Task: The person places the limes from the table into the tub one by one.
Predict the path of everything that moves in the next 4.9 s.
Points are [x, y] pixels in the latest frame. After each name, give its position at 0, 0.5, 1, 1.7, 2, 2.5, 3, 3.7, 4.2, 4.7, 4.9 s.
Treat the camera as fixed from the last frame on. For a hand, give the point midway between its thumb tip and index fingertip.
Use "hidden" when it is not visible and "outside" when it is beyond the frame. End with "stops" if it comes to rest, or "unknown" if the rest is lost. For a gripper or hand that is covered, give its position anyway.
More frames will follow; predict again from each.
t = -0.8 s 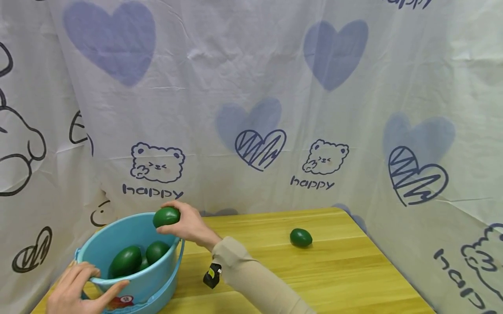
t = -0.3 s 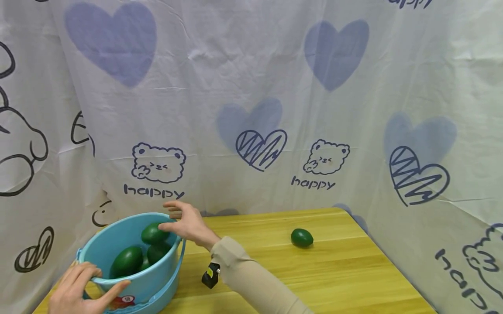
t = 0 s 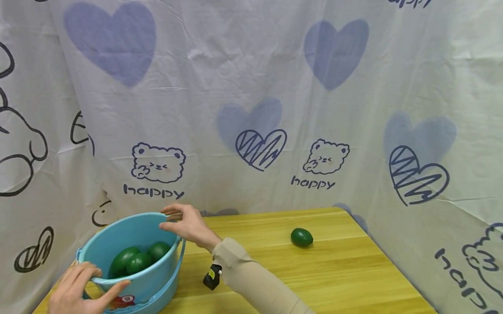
right hand: [164, 216] [175, 214] [198, 219] [226, 224] [241, 222] [263, 223] [286, 227] [300, 225] [299, 226] [295, 228] [294, 230]

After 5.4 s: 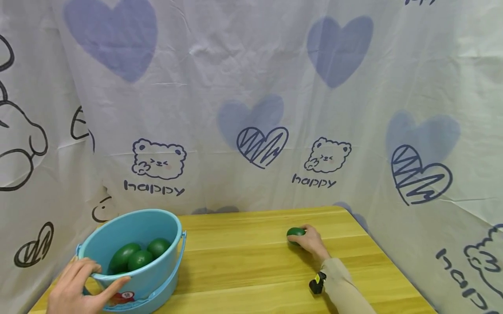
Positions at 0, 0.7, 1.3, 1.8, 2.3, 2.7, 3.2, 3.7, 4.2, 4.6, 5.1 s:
green lime: [297, 235] [279, 232] [263, 231] [249, 230] [235, 225] [217, 222] [200, 219] [183, 213] [170, 212] [156, 224] [142, 236]
right hand: [290, 229] [269, 229] [255, 229] [241, 228] [226, 223] [209, 222] [193, 219] [181, 212] [168, 210] [166, 209] [170, 213]

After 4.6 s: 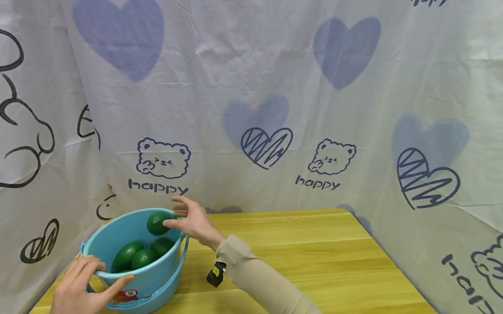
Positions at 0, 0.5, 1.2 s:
green lime: [160, 223] [146, 235] [146, 235]
left hand: [128, 268] [128, 269] [138, 251]
right hand: [170, 208] [173, 212] [201, 218]

